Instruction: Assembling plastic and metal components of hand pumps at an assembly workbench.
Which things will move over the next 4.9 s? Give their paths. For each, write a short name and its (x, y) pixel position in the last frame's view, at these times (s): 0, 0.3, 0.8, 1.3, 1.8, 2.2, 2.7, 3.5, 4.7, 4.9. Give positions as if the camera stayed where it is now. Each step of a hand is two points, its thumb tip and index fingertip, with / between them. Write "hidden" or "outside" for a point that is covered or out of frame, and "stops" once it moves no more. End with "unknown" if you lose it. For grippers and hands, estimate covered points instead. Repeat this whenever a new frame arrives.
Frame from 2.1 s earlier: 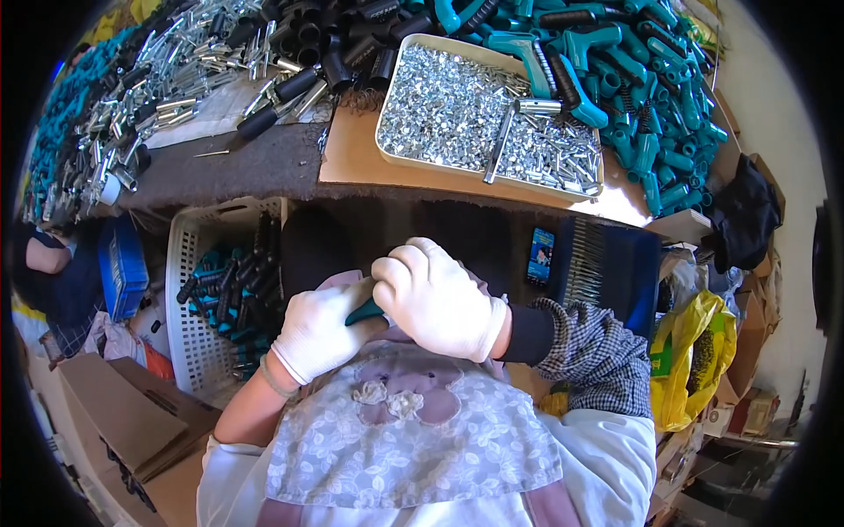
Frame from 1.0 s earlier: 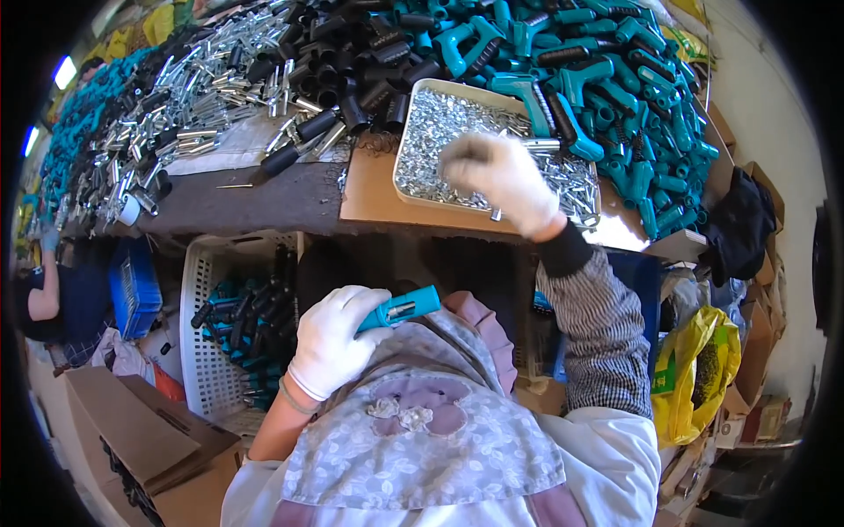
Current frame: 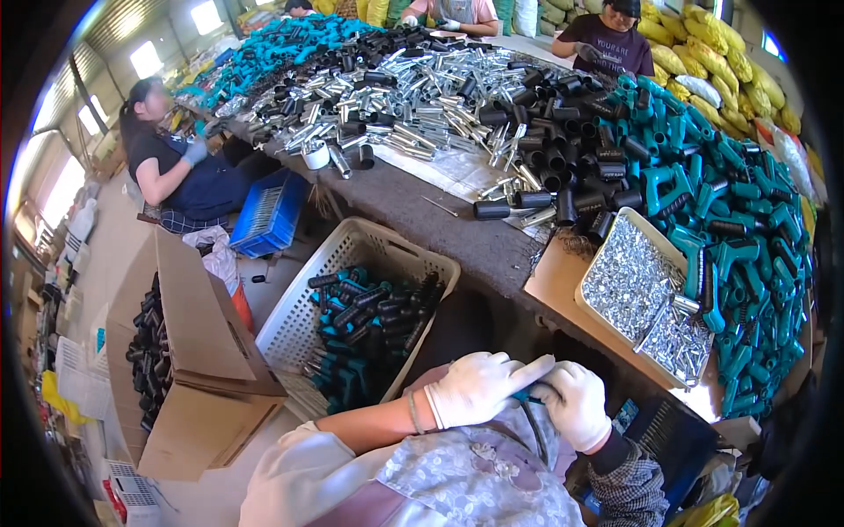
teal pump barrel with metal tube insert: (524, 393) (532, 391) (549, 387) (538, 389) (521, 343) (516, 343) (440, 297) (511, 371) (534, 384) (516, 379)
black plastic sleeve: (492, 209) (492, 209) (492, 209) (492, 209) (492, 209) (492, 209) (492, 209) (556, 343) (548, 378) (534, 376)
dark coil spring: hidden hidden hidden hidden hidden hidden hidden hidden (605, 353) (574, 384)
left hand: (513, 396)/(547, 357) (516, 398)/(546, 357) (524, 403)/(546, 371) (517, 403)/(533, 377) (510, 358)/(515, 335) (503, 359)/(510, 338) (426, 302)/(450, 294) (508, 377)/(509, 366) (545, 403)/(546, 367) (525, 399)/(540, 360)
right hand: (532, 394)/(541, 379) (531, 408)/(539, 380) (598, 349)/(596, 340) (642, 282)/(643, 281) (529, 356)/(536, 346) (515, 350)/(526, 339) (474, 252)/(479, 246) (577, 359)/(572, 318) (644, 360)/(647, 346) (580, 386)/(578, 376)

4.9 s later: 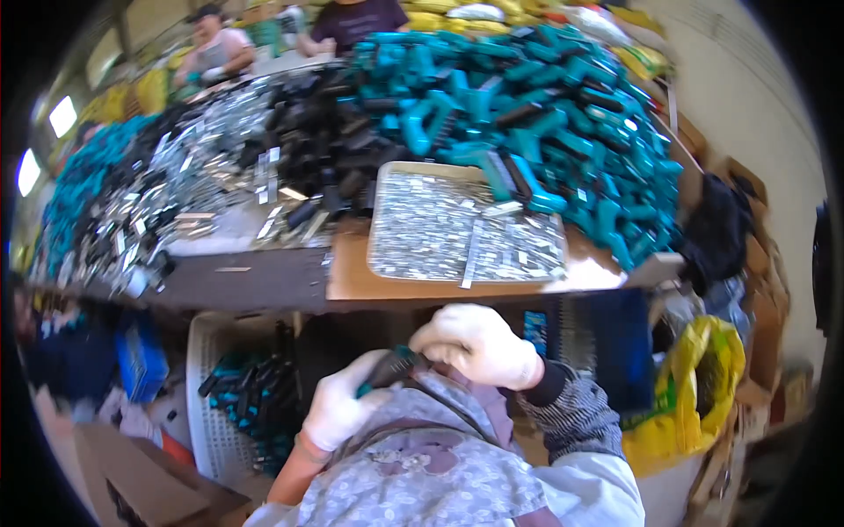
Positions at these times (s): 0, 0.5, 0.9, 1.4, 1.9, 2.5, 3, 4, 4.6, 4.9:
teal pump barrel with metal tube insert: (373, 381) (372, 389) (371, 380) (356, 382) (336, 382) (334, 384) (343, 405) (351, 391) (352, 403) (356, 419)
black plastic sleeve: (390, 368) (396, 374) (395, 362) (372, 364) (352, 361) (351, 364) (369, 395) (378, 386) (376, 392) (380, 409)
teal pistol-grip handle: (494, 171) (494, 171) (494, 171) (488, 162) (473, 149) (405, 298) (415, 377) (429, 383) (432, 370) (433, 389)
dark coil spring: (419, 358) (411, 360) (403, 347) (394, 332) (371, 330) (369, 334) hidden hidden hidden hidden
left hand: (394, 393)/(385, 351) (393, 403)/(382, 356) (392, 389)/(376, 346) (383, 392)/(363, 349) (363, 390)/(343, 345) (358, 389)/(341, 349) (360, 420)/(365, 375) (355, 409)/(363, 371) (361, 404)/(357, 389) (361, 417)/(359, 400)
right hand: (428, 356)/(418, 348) (415, 355)/(411, 353) (402, 347)/(399, 333) (483, 166)/(495, 144) (468, 156)/(481, 129) (420, 307)/(410, 262) (418, 397)/(391, 373) (430, 408)/(393, 374) (429, 327)/(419, 306) (424, 333)/(404, 318)

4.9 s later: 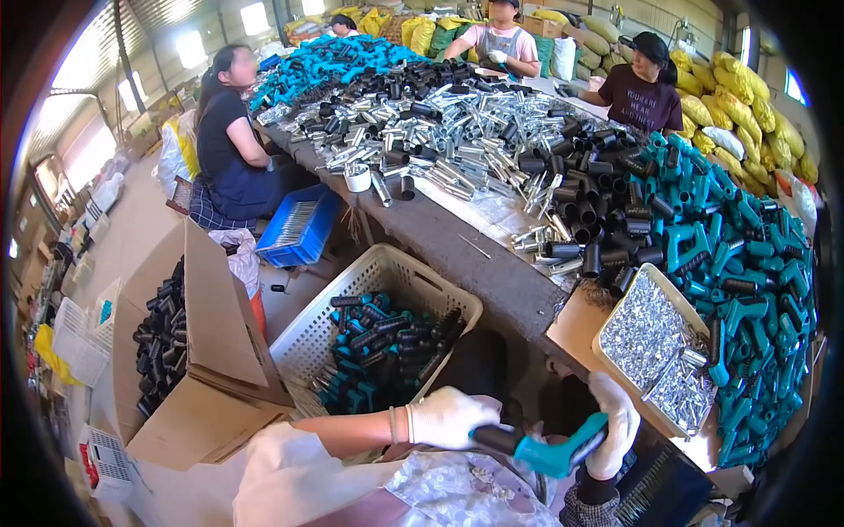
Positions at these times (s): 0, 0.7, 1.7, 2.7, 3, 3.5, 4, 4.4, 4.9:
teal pump barrel with metal tube insert: (475, 432) (473, 405) (521, 417) (531, 403) (533, 411) (536, 418) (565, 419) (543, 415) (538, 423)
black plastic sleeve: (497, 439) (491, 408) (531, 439) (526, 438) (527, 444) (528, 452) (551, 451) hidden hidden
teal pistol-grip handle: (561, 453) (547, 416) (562, 472) (524, 456) (523, 462) (525, 473) (550, 475) (596, 454) (608, 456)
silver metal nozzle tube: hidden hidden hidden hidden hidden hidden (515, 257) (512, 304) (509, 377)
left hand: (482, 434)/(490, 420) (493, 419)/(493, 403) (513, 409)/(523, 398) (556, 239)/(558, 226) (559, 235)/(553, 223) (543, 233)/(534, 229) (507, 260)/(508, 257) (514, 313)/(520, 298) (509, 389)/(515, 373)
right hand: (609, 411)/(593, 389) (601, 421)/(580, 402) (531, 419)/(511, 423) (517, 422)/(513, 406) (515, 428)/(515, 410) (518, 433)/(518, 415) (569, 422)/(548, 401) (530, 423)/(545, 393) (524, 427)/(537, 402)

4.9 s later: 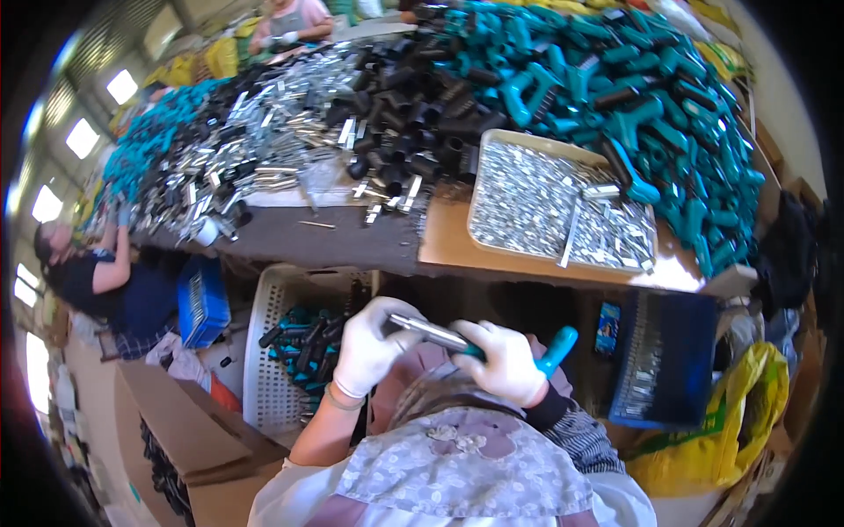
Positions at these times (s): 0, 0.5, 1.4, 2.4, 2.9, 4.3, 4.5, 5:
teal pump barrel with metal tube insert: (471, 349) (478, 371) (477, 372) (506, 348) hidden hidden hidden hidden
teal pistol-grip handle: (554, 352) (544, 368) (555, 370) (433, 387) (459, 355) hidden hidden hidden
silver metal nozzle tube: (410, 324) (418, 358) (424, 361) (534, 330) hidden hidden hidden hidden
left hand: (417, 335)/(413, 317) (424, 366)/(426, 353) (413, 365)/(417, 348) (441, 395)/(443, 359) (468, 369)/(469, 342) (484, 346)/(476, 342) (489, 340)/(486, 337) (485, 337)/(481, 335)
right hand: (460, 360)/(456, 330) (456, 383)/(452, 360) (455, 383)/(457, 362) (568, 282)/(558, 300) (485, 324)/(486, 322) (461, 307)/(457, 305) (472, 308)/(471, 304) (469, 308)/(464, 305)

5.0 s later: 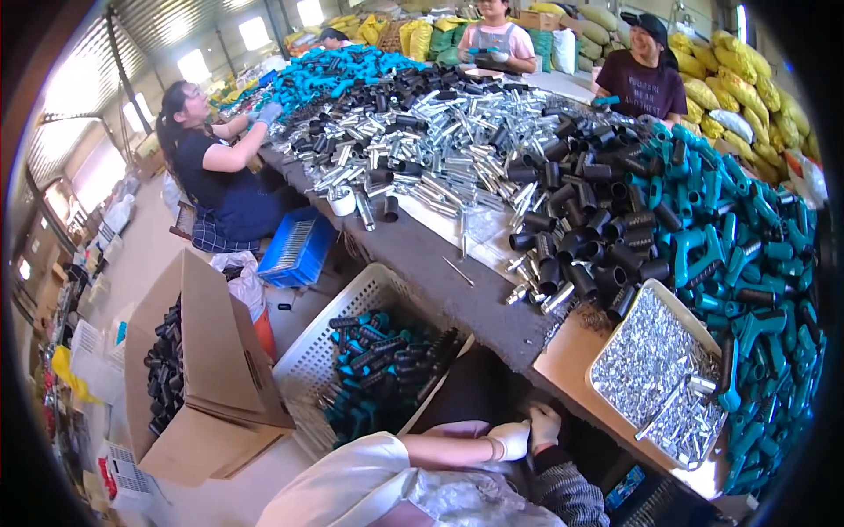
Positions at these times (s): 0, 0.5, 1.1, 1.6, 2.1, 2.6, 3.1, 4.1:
teal pistol-grip handle: hidden (534, 437) (340, 383) hidden hidden hidden hidden hidden
slotted silver metal tube: hidden hidden hidden hidden hidden (451, 234) (434, 345) (492, 455)
left hand: (528, 440)/(527, 436) (522, 449)/(524, 435) (347, 398)/(337, 379) (374, 445)/(371, 444) (470, 243)/(461, 236) (441, 232)/(451, 228) (396, 323)/(413, 326) (481, 470)/(491, 454)
right hand: (532, 408)/(530, 402) (559, 412)/(555, 406) (556, 435)/(547, 431) (542, 433)/(533, 429) (544, 325)/(541, 318) (575, 290)/(575, 289) (573, 288)/(564, 282) (503, 464)/(513, 451)

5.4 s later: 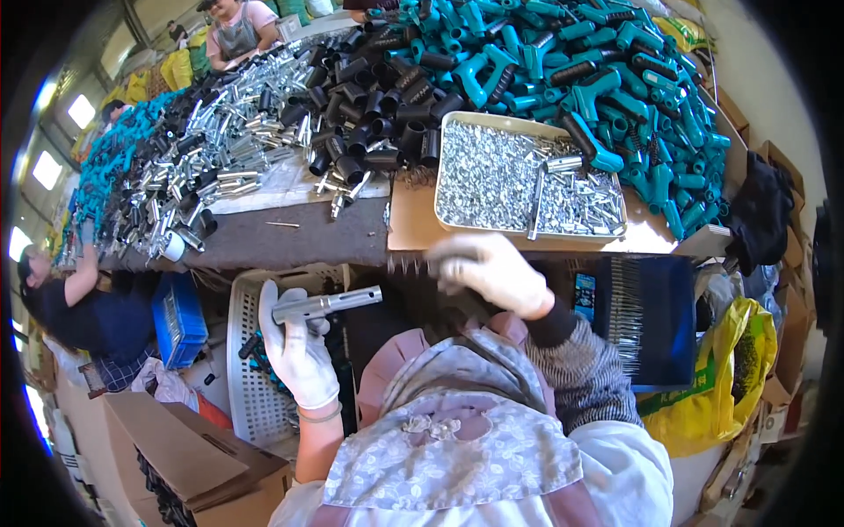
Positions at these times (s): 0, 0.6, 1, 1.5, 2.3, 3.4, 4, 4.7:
slotted silver metal tube: (330, 303) (441, 329) (461, 357) (462, 351) (460, 347) (433, 316) (431, 324) (423, 322)
dark coil spring: (406, 266) (476, 318) hidden hidden hidden (451, 286) (451, 295) (439, 295)
thin metal rod: hidden hidden hidden hidden (621, 299) (465, 342) stops
left hand: (292, 310)/(273, 282) (418, 349)/(423, 313) (461, 370)/(465, 352) (461, 359)/(462, 342) (468, 361)/(466, 340) (440, 336)/(428, 304) (441, 343)/(428, 312) (432, 348)/(421, 319)
right hand: (449, 268)/(430, 258) (486, 313)/(471, 308) (490, 351)/(485, 339) (619, 300)/(618, 297) (620, 304)/(626, 302) (471, 345)/(461, 342) (467, 345)/(457, 345) (459, 358)/(450, 360)

